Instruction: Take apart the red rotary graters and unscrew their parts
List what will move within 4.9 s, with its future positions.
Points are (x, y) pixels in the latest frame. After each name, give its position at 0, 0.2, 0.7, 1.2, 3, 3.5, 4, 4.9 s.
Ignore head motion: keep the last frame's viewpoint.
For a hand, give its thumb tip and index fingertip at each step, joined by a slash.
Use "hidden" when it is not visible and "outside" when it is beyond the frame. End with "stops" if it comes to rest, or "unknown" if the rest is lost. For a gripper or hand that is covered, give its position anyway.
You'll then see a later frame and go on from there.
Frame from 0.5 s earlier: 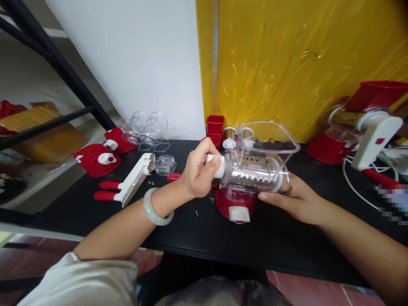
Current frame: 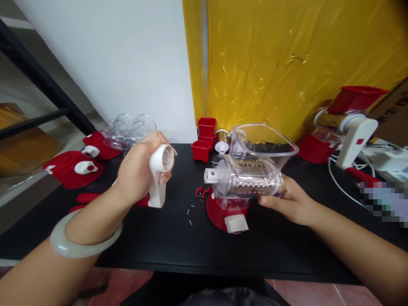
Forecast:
white crank handle with red grip: (157, 183) (165, 195) (171, 199) (180, 199) (170, 196) stops
metal grater drum: (250, 180) (246, 182) (267, 195) (312, 185) hidden (249, 139) stops
clear plastic grater housing: (253, 166) (249, 168) (259, 177) (256, 176) (256, 176) (256, 176) (256, 176) (262, 180)
red grater base with white lever: (228, 212) (228, 212) (228, 212) (228, 212) (228, 212) (232, 215) (237, 217) (242, 217)
left hand: (167, 137)/(170, 153) (172, 146)/(176, 167) (192, 153)/(185, 167) (196, 172)/(188, 161) (212, 214)/(222, 184) (213, 219)/(225, 195) (219, 222)/(227, 198) (229, 225)/(229, 201)
right hand: (256, 201)/(238, 191) (252, 202)/(236, 190) (267, 213)/(262, 200) (319, 171)/(311, 169) unknown

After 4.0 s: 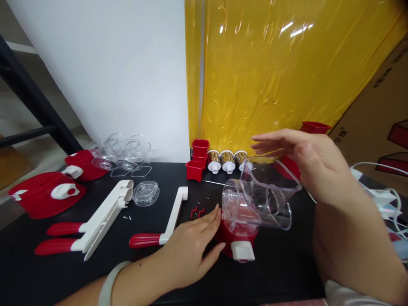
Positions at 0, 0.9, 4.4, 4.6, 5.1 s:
clear plastic grater housing: (259, 196) (258, 198) (252, 194) (266, 178) (277, 165)
red grater base with white lever: (237, 237) (241, 237) (73, 147) (74, 150) (70, 147)
left hand: (220, 244)/(226, 218) (229, 246)/(228, 221) (81, 146)/(42, 129) (86, 141)/(27, 109) (187, 199)/(181, 184)

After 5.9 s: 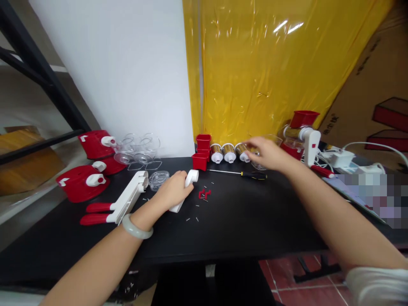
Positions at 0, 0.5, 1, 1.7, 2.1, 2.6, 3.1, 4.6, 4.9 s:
white crank handle with red grip: (182, 198) (181, 190) (179, 187) (182, 185) (182, 185) (184, 191) (182, 200) (186, 195) (183, 196)
black and yellow screwdriver: (242, 173) (240, 172) (242, 165) (240, 167) (239, 165) (239, 168) (237, 173) (239, 170) (240, 171)
left hand: (190, 184)/(187, 185) (190, 176)/(190, 169) (186, 171)/(184, 165) (189, 173)/(186, 162) (189, 174)/(183, 162) (191, 178)/(187, 168) (191, 184)/(188, 178) (192, 179)/(188, 168) (192, 180)/(189, 172)
right hand: (247, 153)/(243, 145) (245, 176)/(247, 173) (252, 164)/(251, 166) (250, 167)/(250, 168) (252, 163)/(253, 159) (258, 158)/(258, 166) (252, 167)/(257, 170) (253, 156)/(255, 171) (263, 163)/(263, 168)

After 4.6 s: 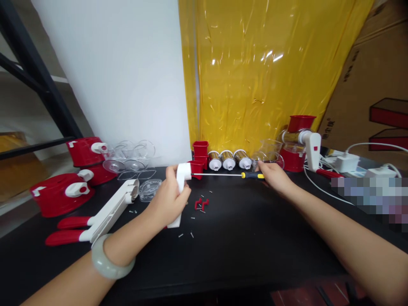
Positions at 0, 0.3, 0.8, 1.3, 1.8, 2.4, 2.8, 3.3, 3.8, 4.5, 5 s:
white crank handle with red grip: (178, 202) (175, 205) (180, 192) (176, 202) (177, 196) (172, 197) (171, 197) (170, 197) (171, 199) (173, 201) (173, 196)
black and yellow screwdriver: (240, 175) (241, 174) (240, 172) (239, 171) (234, 173) (233, 168) (229, 174) (229, 171) stops
left hand: (187, 185)/(183, 173) (186, 186)/(184, 178) (186, 184)/(183, 170) (187, 185)/(183, 177) (185, 183)/(179, 172) (182, 179)/(177, 172) (181, 183)/(176, 173) (180, 181)/(175, 174) (181, 184)/(176, 176) (182, 184)/(177, 178) (181, 181)/(175, 173)
right hand: (254, 160)/(257, 177) (266, 165)/(266, 171) (257, 156)/(261, 172) (259, 160)/(265, 157) (253, 160)/(254, 175) (259, 159)/(257, 156) (247, 163)/(252, 174) (251, 164)/(250, 164) (249, 170)/(249, 160) (248, 167)/(249, 165) (259, 157)/(253, 162)

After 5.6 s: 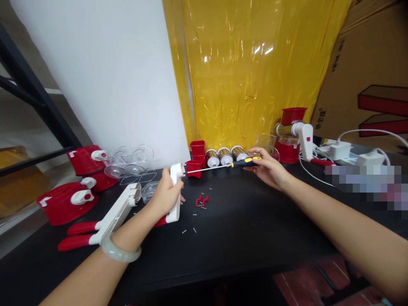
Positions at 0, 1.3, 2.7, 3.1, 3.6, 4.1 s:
right hand: (252, 155)/(252, 152) (250, 155)/(247, 160) (253, 162)/(257, 153) (253, 161)/(256, 153) (255, 158)/(256, 153) (257, 152)/(256, 156)

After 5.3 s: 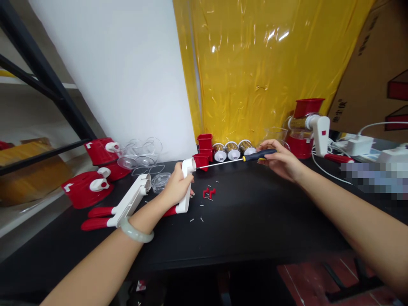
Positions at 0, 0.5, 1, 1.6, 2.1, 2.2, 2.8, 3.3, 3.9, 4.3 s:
left hand: (193, 177)/(188, 169) (193, 176)/(188, 170) (193, 176)/(188, 169) (193, 176)/(188, 169) (193, 176)/(189, 169) (193, 176)/(188, 169) (193, 176)/(189, 169) (196, 178)/(191, 171) (201, 181)/(192, 166) (203, 183)/(197, 170)
right hand: (264, 151)/(263, 148) (266, 146)/(262, 150) (260, 147)/(258, 156) (259, 156)/(261, 149) (261, 154)/(262, 148) (262, 149)/(259, 153) (255, 153)/(257, 160) (259, 152)/(260, 151) stops

